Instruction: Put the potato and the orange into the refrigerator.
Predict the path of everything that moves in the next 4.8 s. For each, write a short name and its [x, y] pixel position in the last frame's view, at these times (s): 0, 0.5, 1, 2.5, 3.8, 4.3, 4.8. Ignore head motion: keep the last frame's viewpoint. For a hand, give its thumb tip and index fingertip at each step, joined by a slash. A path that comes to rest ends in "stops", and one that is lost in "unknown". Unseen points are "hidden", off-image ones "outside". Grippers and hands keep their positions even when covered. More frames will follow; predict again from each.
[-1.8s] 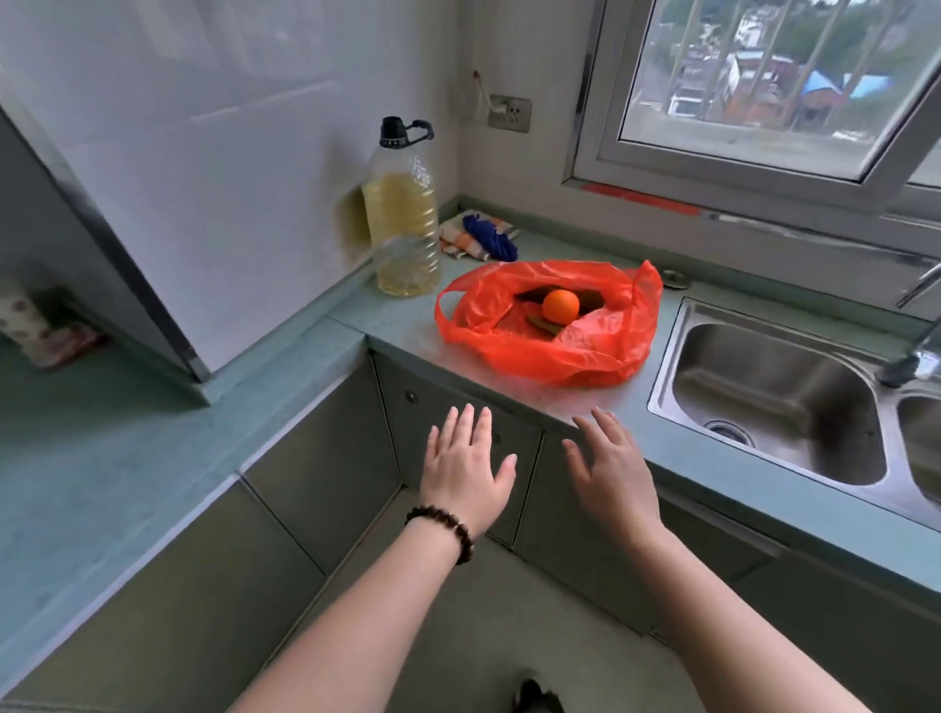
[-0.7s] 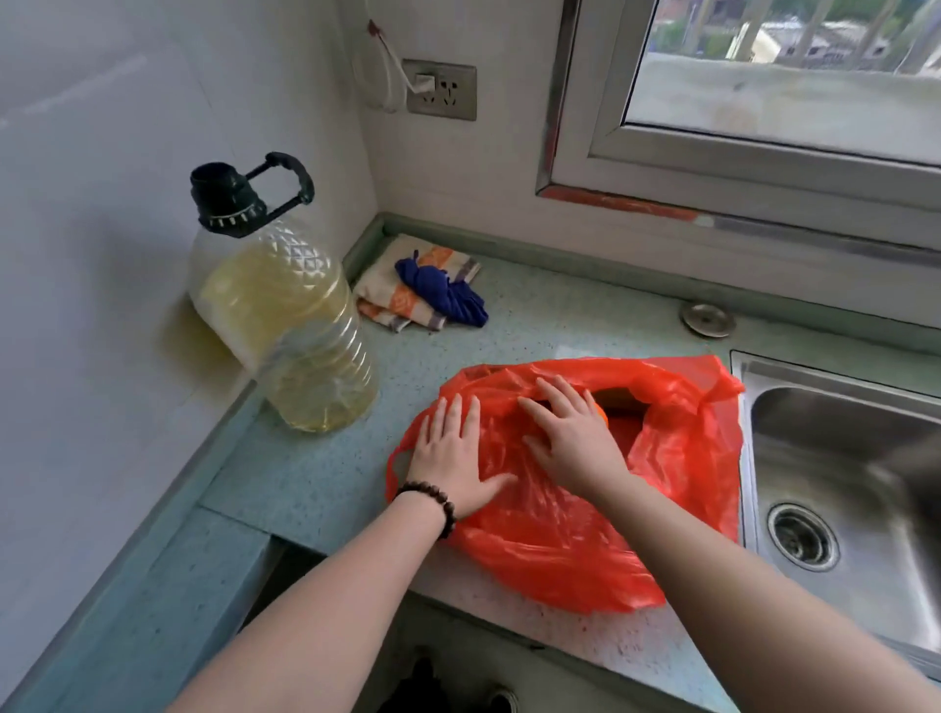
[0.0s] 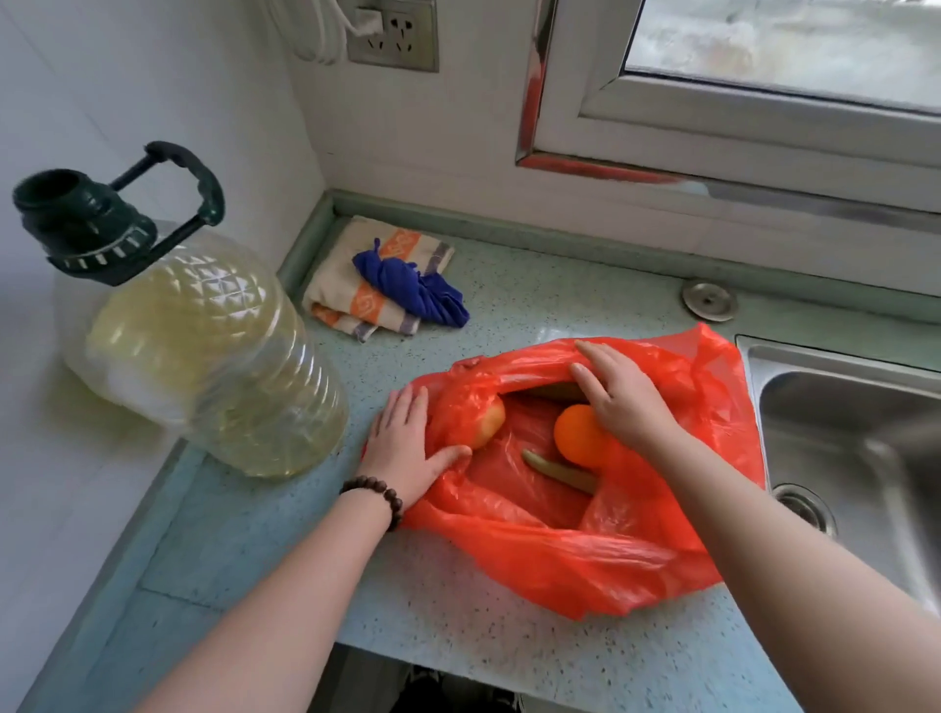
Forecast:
red plastic bag: [576, 473] [552, 477] [552, 477] hidden hidden hidden hidden
yellow potato: [485, 422] [481, 422] [511, 429] hidden hidden hidden hidden
left hand: [468, 441]/[420, 382] [506, 463]/[485, 378] [537, 459]/[510, 382] unknown
right hand: [575, 368]/[578, 342] [558, 461]/[566, 401] [577, 462]/[604, 399] unknown

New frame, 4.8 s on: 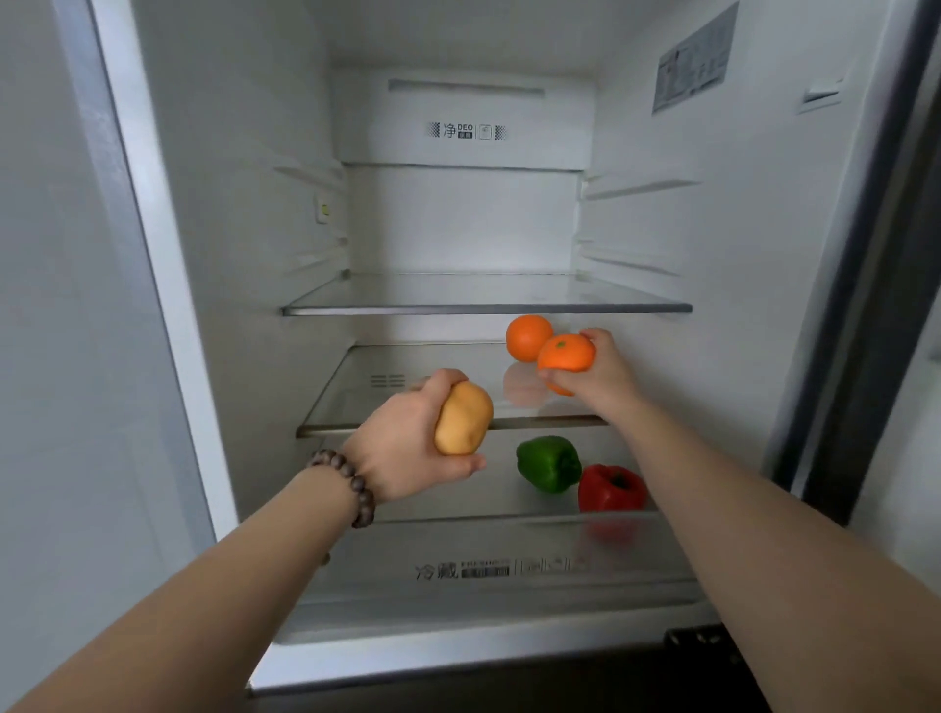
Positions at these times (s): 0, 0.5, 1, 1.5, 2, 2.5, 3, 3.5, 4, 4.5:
yellow potato: [463, 419] [472, 437] [456, 426] [425, 462] [399, 481] [393, 475] [406, 473] [406, 473] hidden hidden
left hand: [489, 460]/[467, 376] [493, 477]/[486, 392] [453, 481]/[455, 389] [373, 505]/[375, 407] [376, 533]/[329, 474] [377, 534]/[335, 487] [366, 534]/[347, 483] outside/[372, 636] unknown
right hand: [540, 372]/[575, 331] [546, 346]/[573, 334] [446, 406]/[458, 386] [402, 464]/[420, 444] [391, 489]/[411, 466] [370, 500]/[408, 432] [364, 479]/[393, 493] outside/[521, 707] unknown

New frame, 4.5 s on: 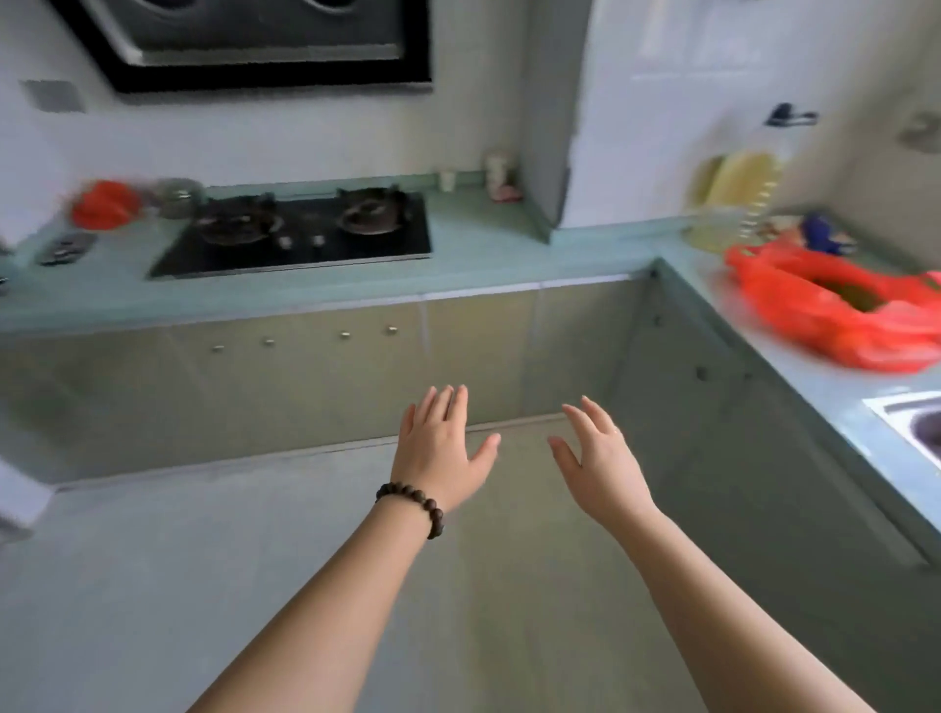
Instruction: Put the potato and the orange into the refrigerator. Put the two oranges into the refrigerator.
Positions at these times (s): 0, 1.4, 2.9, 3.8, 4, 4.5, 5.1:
red plastic bag: [838, 306] [838, 306] [816, 309] [821, 317] [812, 317] stops
orange: hidden hidden [868, 308] [869, 315] [866, 323] [854, 308] [901, 295]
orange: hidden hidden hidden [906, 311] [899, 319] [900, 318] [936, 308]
left hand: [494, 429]/[461, 379] [758, 270]/[756, 248] [855, 326]/[865, 331] [875, 322]/[897, 309] [868, 329]/[886, 322] [860, 316]/[867, 304] [898, 305]/[927, 293]
right hand: [553, 434]/[568, 401] [793, 289]/[808, 288] [883, 348]/[896, 357] outside [893, 330]/[899, 322] [873, 330]/[916, 317] [909, 318]/outside

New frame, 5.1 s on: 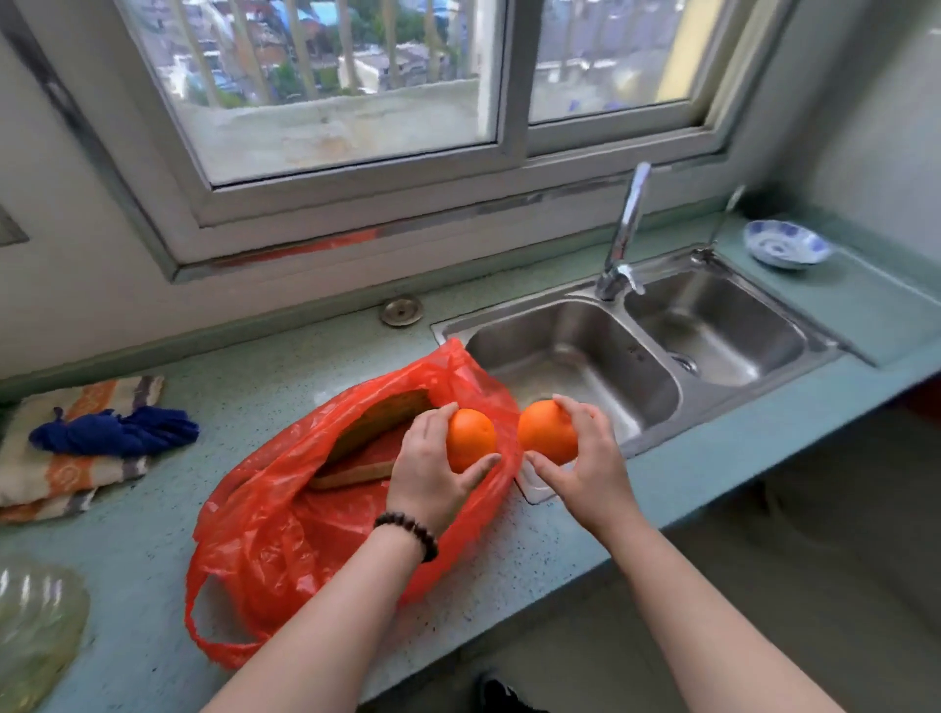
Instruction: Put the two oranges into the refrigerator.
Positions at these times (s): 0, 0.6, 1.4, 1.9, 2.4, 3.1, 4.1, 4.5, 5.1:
orange: [469, 438] [824, 660] hidden hidden hidden hidden hidden hidden hidden
orange: [547, 431] outside hidden hidden hidden hidden hidden hidden hidden
left hand: [500, 454]/[456, 403] outside/[825, 594] unknown
right hand: [528, 452]/[554, 393] outside unknown

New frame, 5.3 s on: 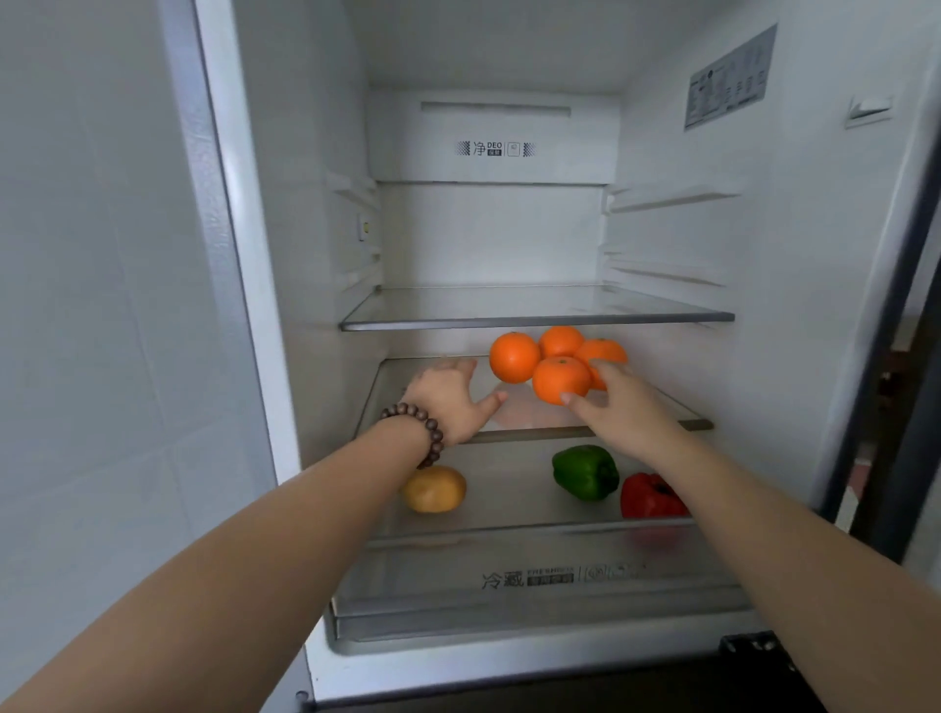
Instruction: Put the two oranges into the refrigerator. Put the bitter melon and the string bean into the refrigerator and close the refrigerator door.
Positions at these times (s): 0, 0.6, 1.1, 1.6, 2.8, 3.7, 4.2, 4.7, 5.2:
left hand: [504, 389]/[470, 356] [505, 524]/[496, 435] outside unknown
right hand: [560, 389]/[582, 356] [619, 558]/[665, 502] unknown

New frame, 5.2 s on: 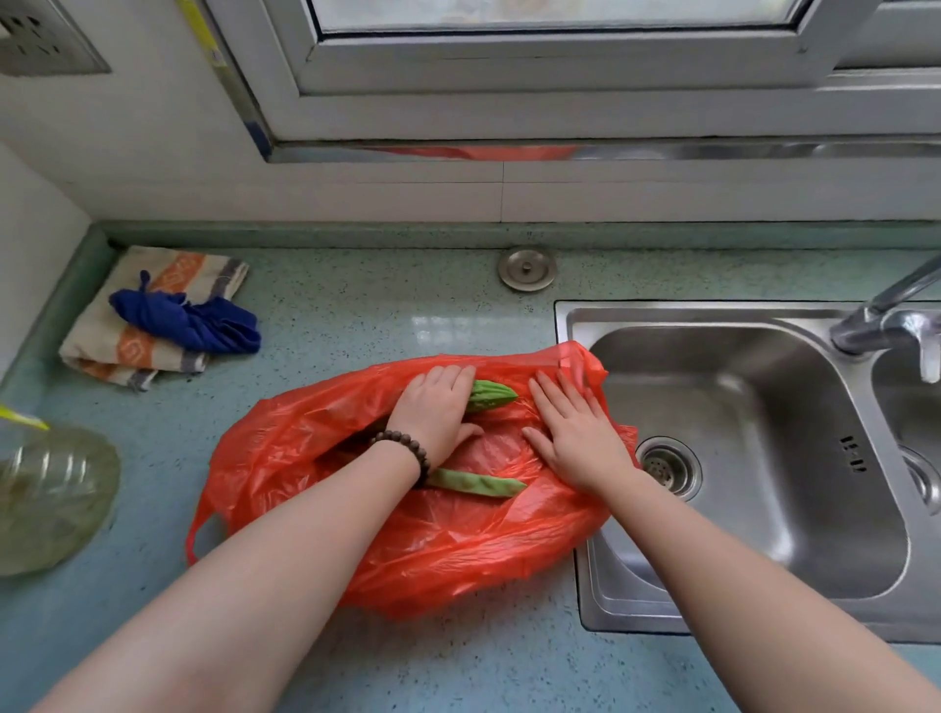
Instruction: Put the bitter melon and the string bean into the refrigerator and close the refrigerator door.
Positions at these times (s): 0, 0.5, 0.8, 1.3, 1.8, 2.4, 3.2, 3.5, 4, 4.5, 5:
red plastic bag: [419, 478] [393, 514] [393, 514] [393, 514] [393, 514] [393, 514] hidden hidden hidden hidden hidden
green bitter melon: [478, 397] [430, 392] [385, 390] [147, 365] [121, 599] hidden hidden hidden hidden hidden hidden
flat green string bean: [470, 482] [429, 486] [401, 478] [388, 414] [626, 467] hidden hidden hidden hidden hidden hidden
left hand: [485, 419]/[474, 361] [447, 409]/[434, 361] [408, 411]/[394, 353] [207, 288]/[176, 239] [345, 386]/[344, 294] unknown
right hand: [526, 428]/[533, 379] [462, 493]/[462, 455] [447, 486]/[447, 472] [456, 467]/[461, 429] [638, 666]/[669, 609] unknown

